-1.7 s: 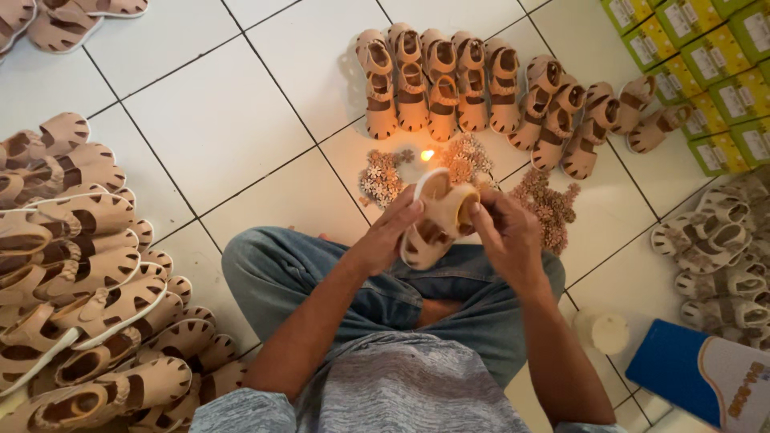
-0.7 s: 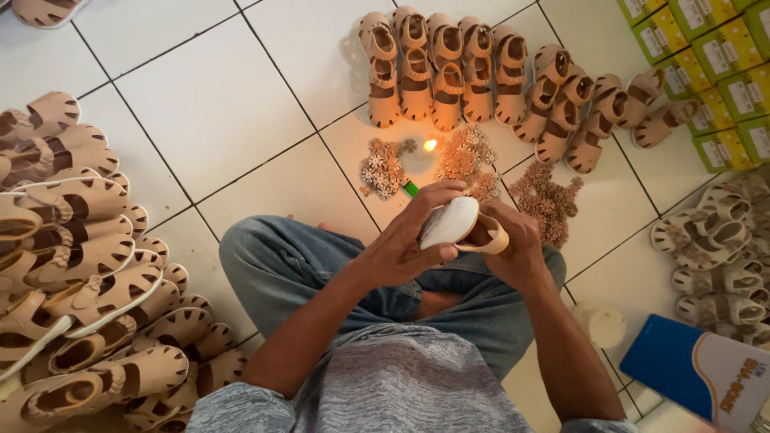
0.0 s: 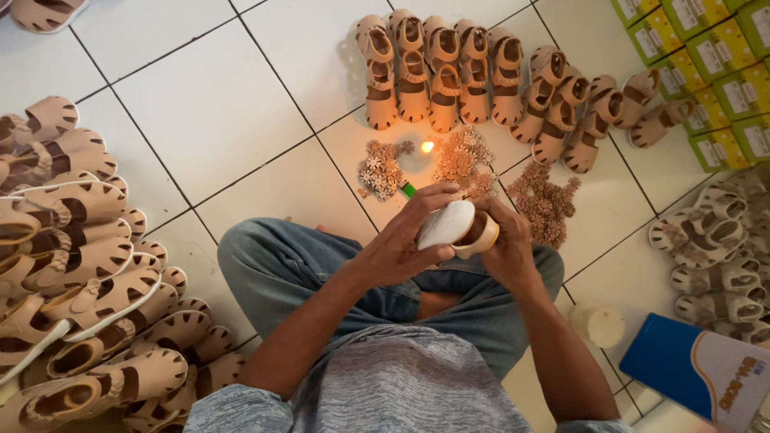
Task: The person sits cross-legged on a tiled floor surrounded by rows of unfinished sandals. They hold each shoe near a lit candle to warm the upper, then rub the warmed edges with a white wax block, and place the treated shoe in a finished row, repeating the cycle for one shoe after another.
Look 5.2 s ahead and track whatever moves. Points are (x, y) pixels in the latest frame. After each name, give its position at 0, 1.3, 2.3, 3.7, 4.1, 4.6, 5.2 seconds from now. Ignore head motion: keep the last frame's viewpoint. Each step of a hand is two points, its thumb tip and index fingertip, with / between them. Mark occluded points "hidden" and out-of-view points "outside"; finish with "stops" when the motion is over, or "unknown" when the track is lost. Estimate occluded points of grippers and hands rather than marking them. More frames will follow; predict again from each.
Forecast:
tan sandal with white sole: (444, 227) (390, 215) (370, 248) (404, 273) (401, 273) (408, 264) (398, 255)
tan sandal with white sole: (480, 232) (437, 228) (432, 242) (452, 280) (445, 272) (426, 264) (432, 253)
left hand: (455, 251)/(458, 197) (361, 183)/(408, 191) (369, 224)/(384, 226) (412, 257)/(421, 252) (409, 258)/(414, 255) (409, 251)/(406, 235) (419, 279)/(425, 261)
right hand: (469, 222)/(471, 207) (464, 211)/(468, 202) (440, 263)/(447, 246) (447, 300)/(441, 267) (439, 294)/(434, 266) (437, 280)/(418, 265) (432, 266)/(433, 235)

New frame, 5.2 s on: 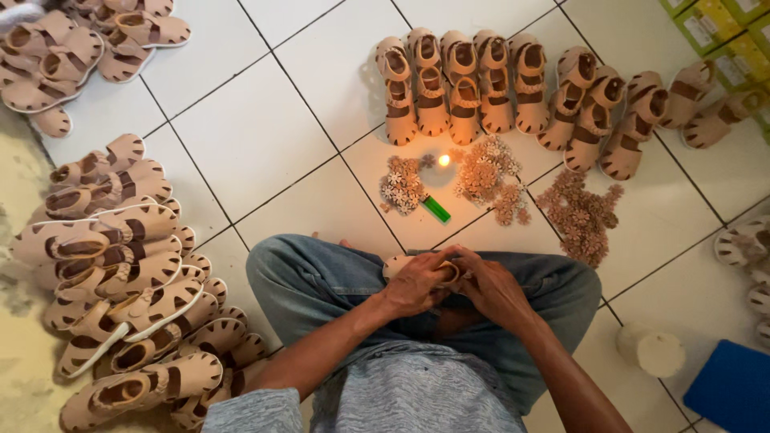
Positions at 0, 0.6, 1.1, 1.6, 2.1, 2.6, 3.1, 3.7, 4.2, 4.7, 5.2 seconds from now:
tan sandal with white sole: (421, 269) (354, 176) (369, 109) (362, 106) stops
tan sandal with white sole: (456, 268) (370, 123) (355, 69) (351, 65) stops
tan sandal with white sole: (685, 94) (685, 94) (685, 94) (685, 94) (690, 113) (566, 195) (413, 249) (379, 245) (429, 241) (463, 241) (482, 150)
tan sandal with white sole: (719, 118) (719, 118) (719, 118) (722, 128) (721, 128) (612, 213) (439, 272) (475, 262) (466, 261) (457, 259) (448, 258)
left hand: (446, 294)/(452, 276) (362, 169)/(350, 163) (371, 114)/(367, 110) (331, 142)/(325, 134) (324, 148)/(318, 141) (456, 213)/(463, 200) (391, 225)/(406, 230) (365, 231)/(395, 231) (403, 224)/(423, 214) (431, 220)/(434, 200) (422, 158)/(424, 137)
right hand: (458, 281)/(459, 249) (545, 246)/(567, 217) (580, 236)/(595, 220) (704, 137)/(746, 107) (696, 136)/(705, 110) (584, 225)/(589, 205) (433, 255)/(434, 238) (468, 246)/(464, 223) (446, 250)/(441, 230) (492, 242)/(485, 220) (494, 152)/(503, 129)

